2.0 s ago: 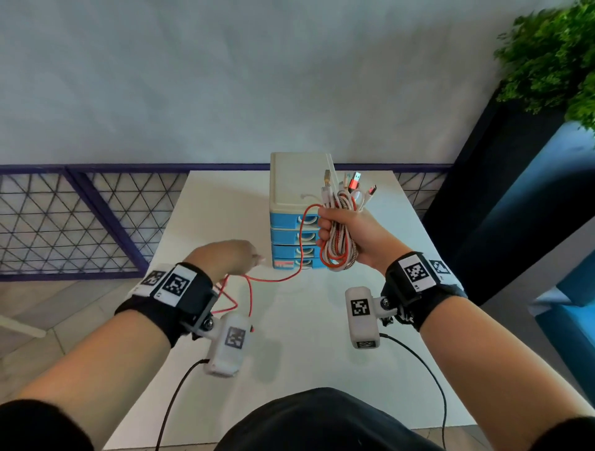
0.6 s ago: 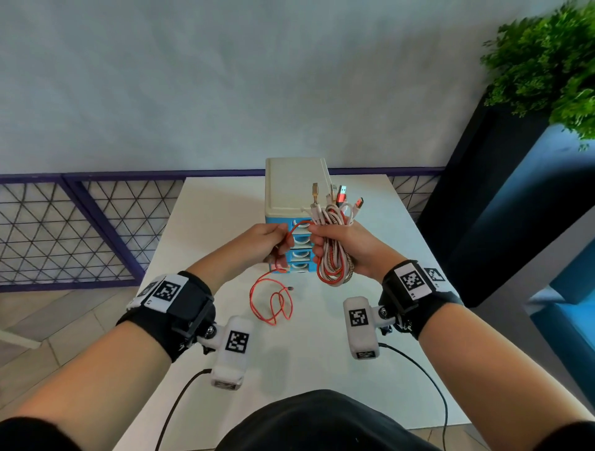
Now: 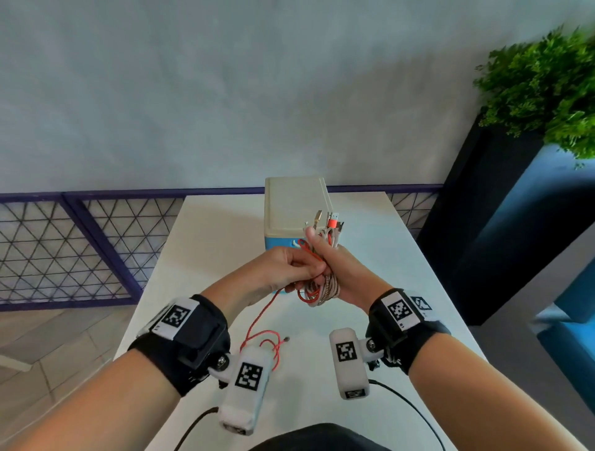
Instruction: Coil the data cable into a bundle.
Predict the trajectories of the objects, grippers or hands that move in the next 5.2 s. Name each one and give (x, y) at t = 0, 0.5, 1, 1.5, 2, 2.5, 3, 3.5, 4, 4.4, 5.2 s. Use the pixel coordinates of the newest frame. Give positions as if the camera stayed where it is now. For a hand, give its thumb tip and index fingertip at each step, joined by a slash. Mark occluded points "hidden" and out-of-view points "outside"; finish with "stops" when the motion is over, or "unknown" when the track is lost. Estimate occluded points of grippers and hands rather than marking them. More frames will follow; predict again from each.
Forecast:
bundle of red and white data cables: (322, 265) (314, 268) (323, 259) (357, 234) (336, 259) (337, 256) (323, 262) (354, 231) (364, 219) (370, 218) (381, 222)
left hand: (327, 265)/(328, 276) (325, 277)/(321, 282) (329, 267)/(320, 280) (316, 288)/(310, 310) (301, 240)/(298, 252) (294, 258)/(307, 262) (320, 261)/(322, 265) (311, 284)/(316, 305) (287, 299)/(293, 309) (260, 295)/(266, 294) (226, 263)/(220, 277)
right hand: (301, 232)/(288, 262) (291, 261)/(288, 265) (305, 240)/(303, 249) (343, 214)/(347, 220) (308, 256)/(301, 256) (314, 238)/(321, 249) (296, 243)/(296, 254) (340, 218)/(342, 223) (351, 205)/(353, 212) (360, 206)/(362, 210) (372, 212)/(375, 214)

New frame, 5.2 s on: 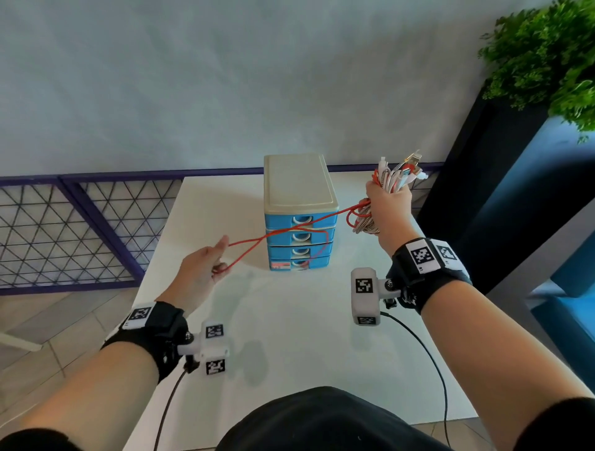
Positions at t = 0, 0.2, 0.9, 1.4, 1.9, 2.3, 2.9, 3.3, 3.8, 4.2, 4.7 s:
bundle of red and white data cables: (381, 195) (375, 195) (384, 189) (379, 190) (337, 201) (357, 196) (335, 230) (333, 225) (329, 227) (363, 199) (364, 194)
left hand: (227, 239)/(221, 253) (213, 229)/(212, 233) (237, 284)/(229, 303) (235, 296)/(228, 303) (306, 221)/(317, 239) (296, 268)/(294, 281) (304, 213)/(278, 231) (303, 216)/(312, 215) (326, 228)/(325, 237) (296, 267)/(297, 287) (285, 260)/(293, 280)
right hand: (373, 186)/(376, 187) (366, 187)/(370, 189) (376, 179)/(380, 179) (368, 180)/(372, 180) (319, 188)/(323, 189) (334, 183)/(337, 183) (307, 224)/(304, 228) (309, 196)/(313, 218) (305, 222)/(310, 225) (350, 192)/(353, 191) (346, 185)/(347, 177)

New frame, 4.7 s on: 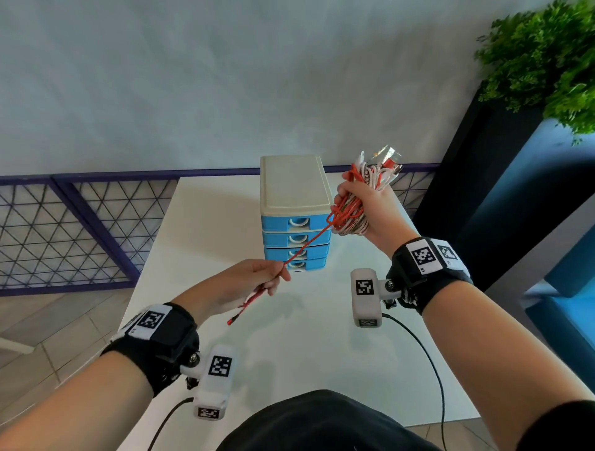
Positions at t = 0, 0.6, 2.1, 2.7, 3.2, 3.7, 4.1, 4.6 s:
bundle of red and white data cables: (361, 197) (322, 234) (346, 218) (343, 209) (336, 217) (339, 220) (326, 227) (331, 220)
left hand: (282, 263)/(289, 283) (298, 223)/(295, 226) (250, 259)/(253, 267) (263, 248)/(265, 260) (278, 239)/(290, 246) (281, 228)/(293, 235) (326, 229)/(328, 237) (324, 233)/(311, 248)
right hand: (342, 187)/(344, 179) (300, 229)/(293, 229) (329, 217)/(329, 211) (326, 208)/(329, 205) (316, 218)/(316, 214) (315, 206)/(321, 214) (321, 188)/(308, 219) (312, 215)/(317, 215)

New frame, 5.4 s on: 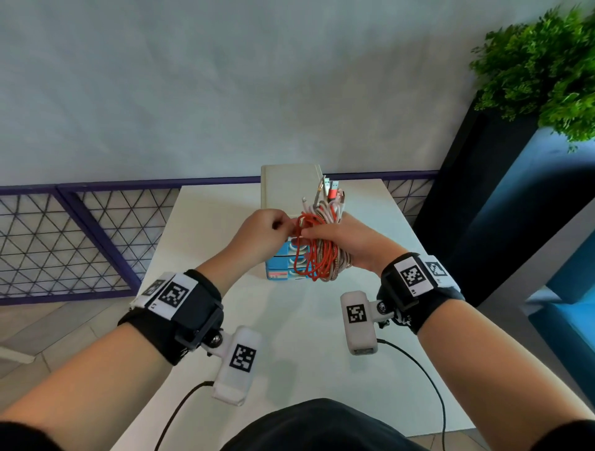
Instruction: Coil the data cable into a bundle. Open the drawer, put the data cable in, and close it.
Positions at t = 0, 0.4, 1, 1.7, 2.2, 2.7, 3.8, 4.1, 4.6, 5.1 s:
bundle of red and white data cables: (322, 240) (319, 242) (311, 242) (316, 254) (319, 286) (294, 268) (302, 259) (298, 249) (305, 256) (323, 210)
blue plastic drawer: (293, 231) (293, 231) (293, 231) (293, 231) (293, 231) (293, 231) (293, 231) (293, 228) (299, 237) (293, 254)
left hand: (293, 219)/(292, 233) (284, 227)/(291, 236) (296, 230)/(293, 228) (283, 253)/(309, 211) (305, 252)/(308, 247) (285, 269)/(286, 266) (258, 228)/(282, 216) (252, 228)/(281, 220) (277, 238)/(278, 221) (280, 278)/(278, 228)
right hand: (299, 235)/(295, 231) (297, 232)/(300, 233) (288, 223)/(282, 233) (301, 259)/(297, 262) (291, 282)/(287, 289) (289, 304)/(297, 232) (315, 263)/(300, 234) (314, 257)/(299, 229) (323, 274)/(314, 263) (334, 232)/(337, 226)

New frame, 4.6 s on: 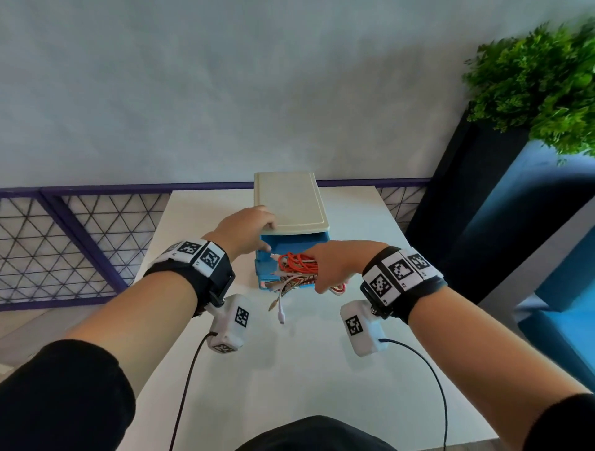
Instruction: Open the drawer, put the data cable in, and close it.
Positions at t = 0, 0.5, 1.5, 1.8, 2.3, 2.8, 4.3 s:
bundle of red and white data cables: (299, 269) (318, 222) (289, 241) (293, 240) (284, 250) (289, 248) (295, 248)
blue plastic drawer: (294, 253) (286, 271) stops
left hand: (270, 249)/(272, 232) (274, 291)/(271, 238) (275, 262)/(274, 228) (278, 246)/(275, 226) (269, 230)/(271, 232) (280, 248)/(279, 248) (278, 247)/(286, 239)
right hand: (317, 287)/(308, 276) (329, 245)/(332, 239) (301, 260)/(307, 260) (307, 259)/(313, 259) (301, 260)/(305, 255) (295, 266)/(306, 256) (290, 250)/(315, 246)

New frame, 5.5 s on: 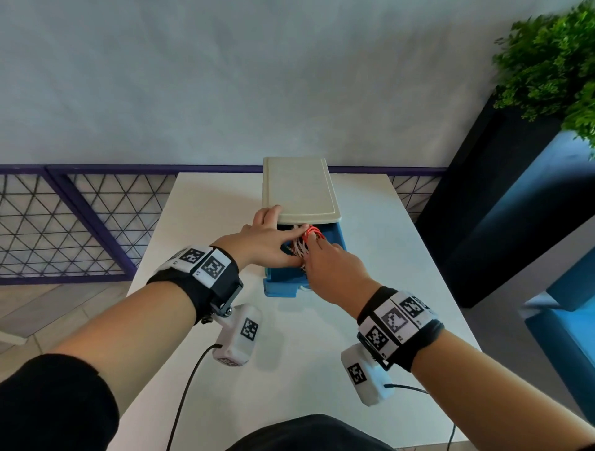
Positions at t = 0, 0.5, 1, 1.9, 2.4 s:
blue plastic drawer: (294, 272) (294, 272) (298, 266) (298, 233) (300, 230)
left hand: (305, 265)/(309, 225) (294, 292)/(290, 216) (295, 287)/(295, 217) (288, 226)/(288, 219) (287, 222)/(291, 215)
right hand: (309, 262)/(309, 240) (300, 254)/(304, 226) (307, 253)/(302, 242) (307, 216)/(305, 216) (313, 214)/(305, 215)

